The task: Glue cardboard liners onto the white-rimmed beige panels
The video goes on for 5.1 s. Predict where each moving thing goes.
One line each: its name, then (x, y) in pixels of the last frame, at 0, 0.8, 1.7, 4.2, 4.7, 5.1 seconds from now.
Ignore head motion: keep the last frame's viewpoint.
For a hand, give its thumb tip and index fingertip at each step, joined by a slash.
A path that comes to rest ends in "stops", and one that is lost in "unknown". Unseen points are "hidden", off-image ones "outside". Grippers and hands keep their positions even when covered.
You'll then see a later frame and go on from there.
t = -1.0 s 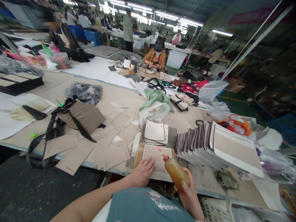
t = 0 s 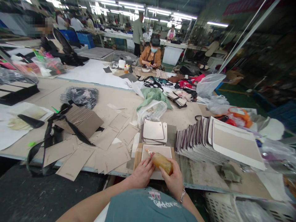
amber glue squeeze bottle: (161, 162) (163, 162) (185, 169) hidden (204, 178) (204, 178)
right hand: (163, 167)/(167, 160) (164, 165)/(168, 159) (187, 172)/(193, 168) unknown

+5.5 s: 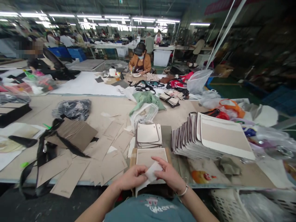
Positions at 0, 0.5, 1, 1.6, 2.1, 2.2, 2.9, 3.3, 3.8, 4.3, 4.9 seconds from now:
white-rimmed panel with beige liner: (152, 162) (152, 162) (152, 162) (152, 162) (152, 162) (152, 162) (152, 162) (152, 162) (153, 165) (153, 165) (158, 176)
thin white strip: (149, 176) (151, 158) (151, 152) (148, 152) (151, 152) (151, 152) (151, 152) (151, 152) (151, 152) (151, 151) (153, 157)
left hand: (148, 180)/(148, 179) (141, 159)/(140, 161) (141, 151)/(141, 150) (140, 165)/(142, 157) (146, 174)/(143, 158) (145, 173)/(143, 158) (145, 173)/(143, 158) (145, 173)/(143, 158) (140, 172)/(138, 159) (134, 163)/(134, 157) (139, 159)/(140, 154)
right hand: (155, 170)/(152, 157) (161, 159)/(163, 150) (160, 153)/(161, 145) (157, 162)/(157, 151) (152, 168)/(154, 154) (152, 168)/(155, 154) (153, 166)/(155, 153) (154, 166)/(155, 153) (168, 168)/(171, 158) (168, 167)/(167, 161) (178, 160)/(173, 153)

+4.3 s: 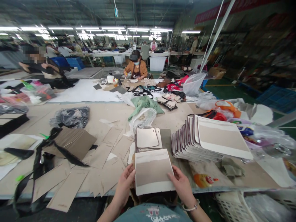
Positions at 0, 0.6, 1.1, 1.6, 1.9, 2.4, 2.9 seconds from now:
white-rimmed panel with beige liner: (154, 171) (158, 182) (171, 186) (194, 176) (232, 140) (233, 140) (222, 138)
thin white strip: (152, 156) (153, 163) (163, 165) (184, 154) (232, 125) (228, 126) (217, 123)
left hand: (135, 170)/(134, 163) (139, 166)/(140, 161) (148, 166)/(148, 161) unknown
right hand: (169, 173)/(169, 166) (178, 165)/(173, 158) (187, 161)/(182, 164) (214, 179)/(215, 159) (253, 145)/(257, 138) (216, 155)/(221, 142) (192, 157)/(192, 144)

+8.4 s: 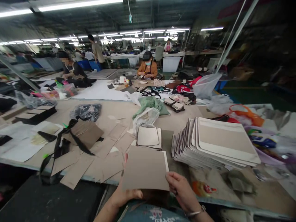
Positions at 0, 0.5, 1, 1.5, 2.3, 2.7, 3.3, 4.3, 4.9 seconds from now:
cream rounded panel: (164, 164) (164, 164) (164, 164) (164, 164) (164, 164) (164, 164) (164, 164) (164, 164) (153, 171)
brown cardboard liner: (146, 168) (153, 171) (153, 167) stops
left hand: (140, 196)/(141, 169) (136, 169)/(135, 176) (138, 165)/(137, 171) (139, 166)/(137, 171) (139, 165)/(137, 170) (139, 165)/(137, 169) (140, 166)/(137, 169) (139, 166)/(138, 169) (139, 166)/(137, 165)
right hand: (167, 177)/(165, 181) (171, 176)/(170, 180) (169, 171)/(169, 174) (169, 172)/(169, 174) (169, 171)/(169, 174) (169, 172)/(170, 174) (170, 172)/(170, 174) (169, 172)/(170, 169) (168, 172)/(170, 171)

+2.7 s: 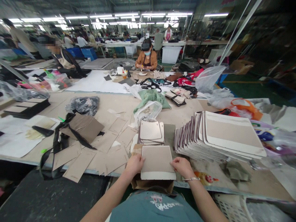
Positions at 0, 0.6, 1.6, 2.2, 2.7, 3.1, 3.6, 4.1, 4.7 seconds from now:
cream rounded panel: (158, 163) (158, 163) (158, 163) (158, 163) (156, 164) (152, 166) (152, 165) stops
brown cardboard liner: (158, 159) (157, 159) (158, 159) (157, 160) (156, 160) (152, 163) (152, 161) stops
left hand: (143, 158)/(141, 162) (143, 158)/(141, 162) (143, 159)/(141, 161) (143, 159)/(141, 158) (143, 158)/(141, 159) (138, 160)/(140, 160) (138, 159)/(140, 160) (141, 158)/(139, 161) (137, 160)/(142, 151)
right hand: (173, 164)/(173, 166) (173, 164)/(173, 166) (172, 163)/(173, 161) (172, 164)/(173, 163) (170, 164)/(173, 164) (167, 167)/(166, 164) (166, 166)/(165, 163) (167, 164)/(166, 159) (157, 164)/(155, 152)

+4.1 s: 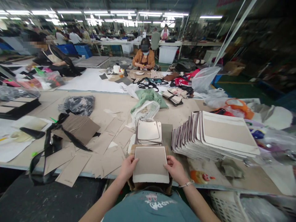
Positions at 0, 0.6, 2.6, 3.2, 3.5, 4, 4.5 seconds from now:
amber glue squeeze bottle: (200, 177) (200, 177) hidden (160, 168) (150, 164) (147, 161) (164, 164)
left hand: (139, 159)/(137, 162) (135, 161)/(140, 152) (144, 184)/(152, 165) (142, 183)/(149, 165) (143, 182)/(149, 164) (144, 181)/(150, 164) (143, 182)/(149, 166)
right hand: (165, 165)/(164, 159) (155, 165)/(153, 152) unknown

